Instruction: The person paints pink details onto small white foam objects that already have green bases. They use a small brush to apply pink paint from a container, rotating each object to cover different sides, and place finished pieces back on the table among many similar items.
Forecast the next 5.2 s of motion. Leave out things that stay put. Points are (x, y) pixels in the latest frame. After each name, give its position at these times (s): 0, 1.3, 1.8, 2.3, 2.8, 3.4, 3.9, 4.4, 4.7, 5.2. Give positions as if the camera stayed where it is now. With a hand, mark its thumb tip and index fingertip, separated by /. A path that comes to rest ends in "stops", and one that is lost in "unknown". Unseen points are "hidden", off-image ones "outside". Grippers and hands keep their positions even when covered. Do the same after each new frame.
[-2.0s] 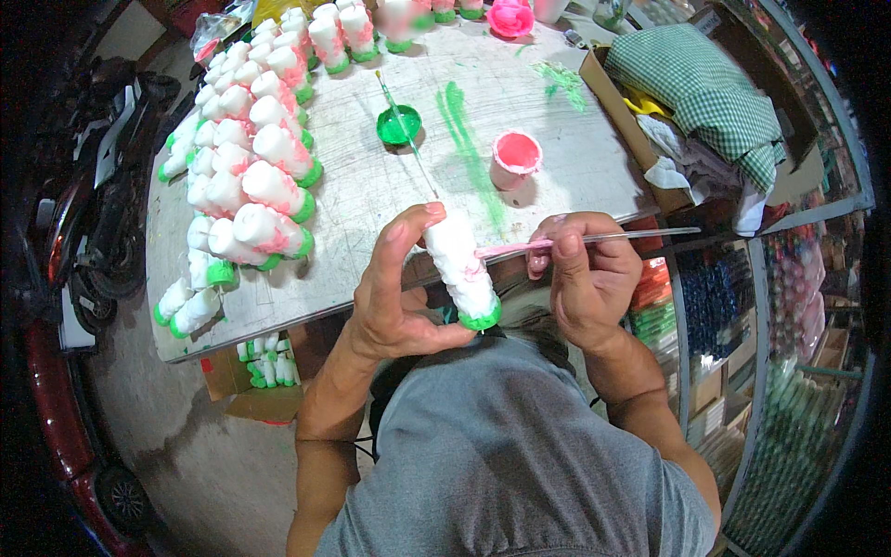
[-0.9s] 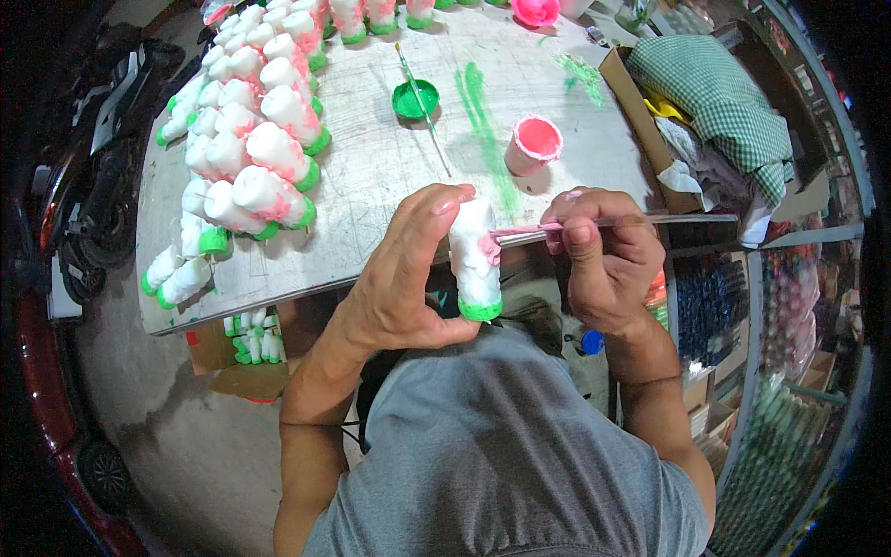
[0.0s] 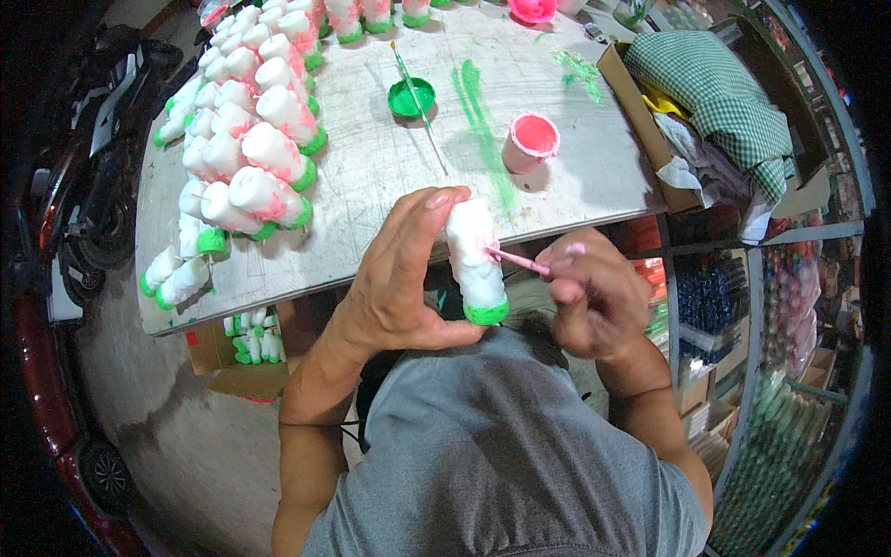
white figure with green base: (477, 260) (474, 251) (472, 251) (473, 253) (473, 251) (484, 251) (487, 240) (481, 242) (483, 246) (485, 253)
pink-tipped paintbrush: (585, 283) (579, 311) (576, 327) (570, 316) (585, 307) (612, 238) (613, 229) (602, 244) (605, 219) (605, 215)
left hand: (476, 308)/(455, 191) (482, 299)/(437, 168) (484, 301)/(427, 167) (478, 299)/(431, 172) (480, 298)/(436, 174) (488, 307)/(430, 178) (490, 297)/(443, 170) (485, 293)/(448, 170) (488, 303)/(441, 179) (490, 301)/(444, 185)
right hand: (552, 282)/(560, 263) (533, 287)/(539, 279) (521, 303)/(532, 294) (528, 303)/(534, 294) (536, 292)/(539, 281) (587, 235)/(574, 227) (602, 224)/(590, 219) (566, 245)/(559, 235) (589, 216)/(575, 213) (590, 212)/(575, 207)

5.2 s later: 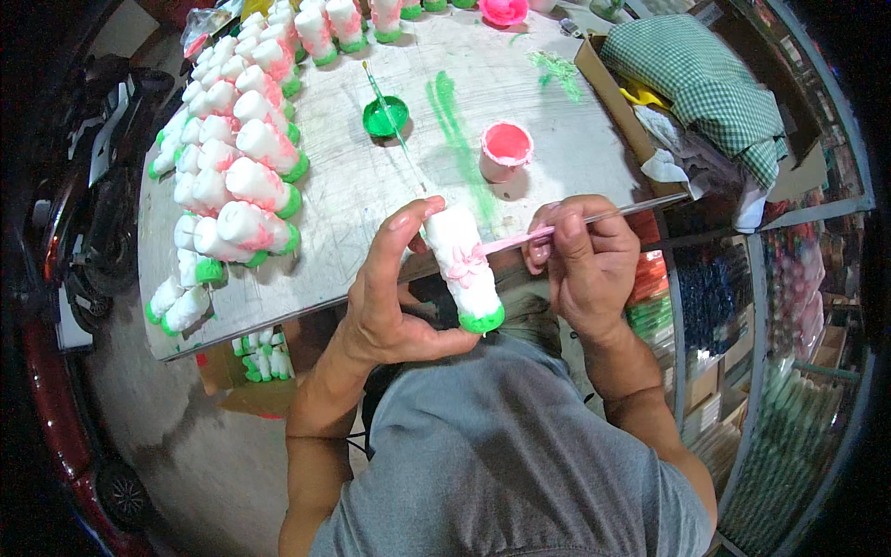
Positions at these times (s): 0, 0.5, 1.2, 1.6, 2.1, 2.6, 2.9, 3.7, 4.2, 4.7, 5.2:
white figure with green base: (464, 269) (464, 270) (455, 275) (453, 275) (454, 273) (453, 270) (452, 272) (448, 265) (445, 265) (448, 268) (451, 271)
pink-tipped paintbrush: (583, 221) (592, 229) (589, 258) (587, 261) (585, 254) (580, 309) (584, 299) (573, 255) (575, 273) (579, 240) (580, 244)
left hand: (476, 314)/(412, 209) (477, 321)/(412, 200) (466, 307)/(431, 215) (469, 298)/(417, 225) (467, 290)/(420, 226) (466, 289)/(428, 234) (467, 288)/(418, 226) (473, 282)/(402, 211) (469, 286)/(403, 208) (473, 298)/(407, 209) (470, 299)/(408, 215)
right hand: (566, 220)/(552, 215) (573, 231)/(560, 221) (568, 261)/(559, 247) (561, 259)/(557, 251) (548, 252)/(544, 242) (517, 291)/(530, 274) (529, 286)/(537, 273) (537, 254)/(530, 245) (539, 270)/(532, 262) (554, 239)/(544, 229) (553, 244)/(543, 236)

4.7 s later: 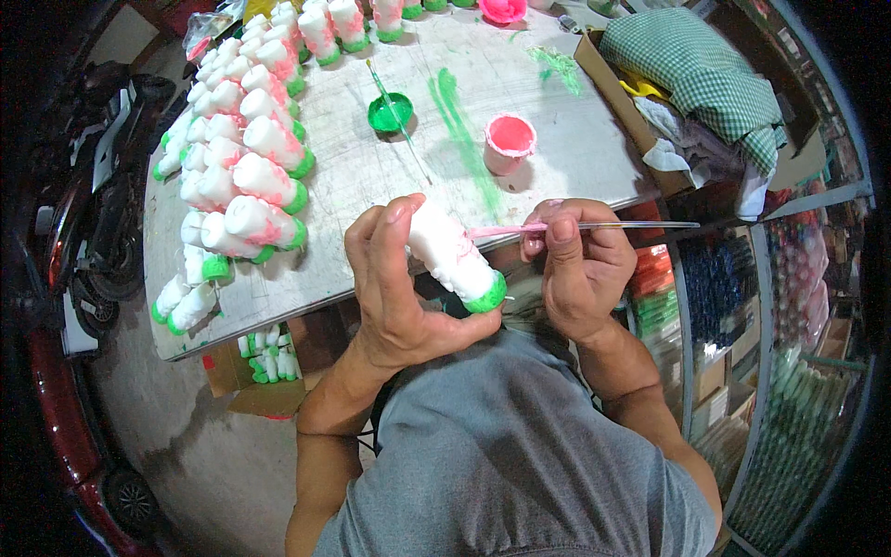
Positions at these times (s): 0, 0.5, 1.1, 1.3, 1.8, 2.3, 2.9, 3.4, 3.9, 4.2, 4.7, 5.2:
white figure with green base: (454, 256) (457, 259) (459, 259) (459, 259) (453, 258) (454, 260) (452, 255) (451, 253) (451, 251) (452, 239) (449, 235) (455, 239)
pink-tipped paintbrush: (583, 226) (584, 229) (583, 232) (577, 239) (587, 248) (582, 260) (584, 251) (581, 250) (579, 250) (609, 241) (593, 246) (589, 250)
left hand: (479, 288)/(412, 197) (477, 290)/(414, 201) (472, 283)/(419, 204) (471, 283)/(417, 204) (479, 292)/(402, 180) (479, 287)/(412, 187) (477, 292)/(401, 182) (477, 296)/(399, 180) (472, 291)/(407, 179) (469, 294)/(394, 174) (473, 293)/(392, 175) (476, 293)/(400, 178)
right hand: (559, 225)/(548, 216) (557, 230)/(547, 223) (547, 230)/(539, 225) (545, 236)/(537, 230) (571, 251)/(559, 243) (548, 263)/(545, 257) (554, 248)/(550, 244) (554, 250)/(543, 245) (548, 251)/(545, 243) (609, 249)/(592, 231) (584, 252)/(572, 240) (569, 252)/(563, 239)

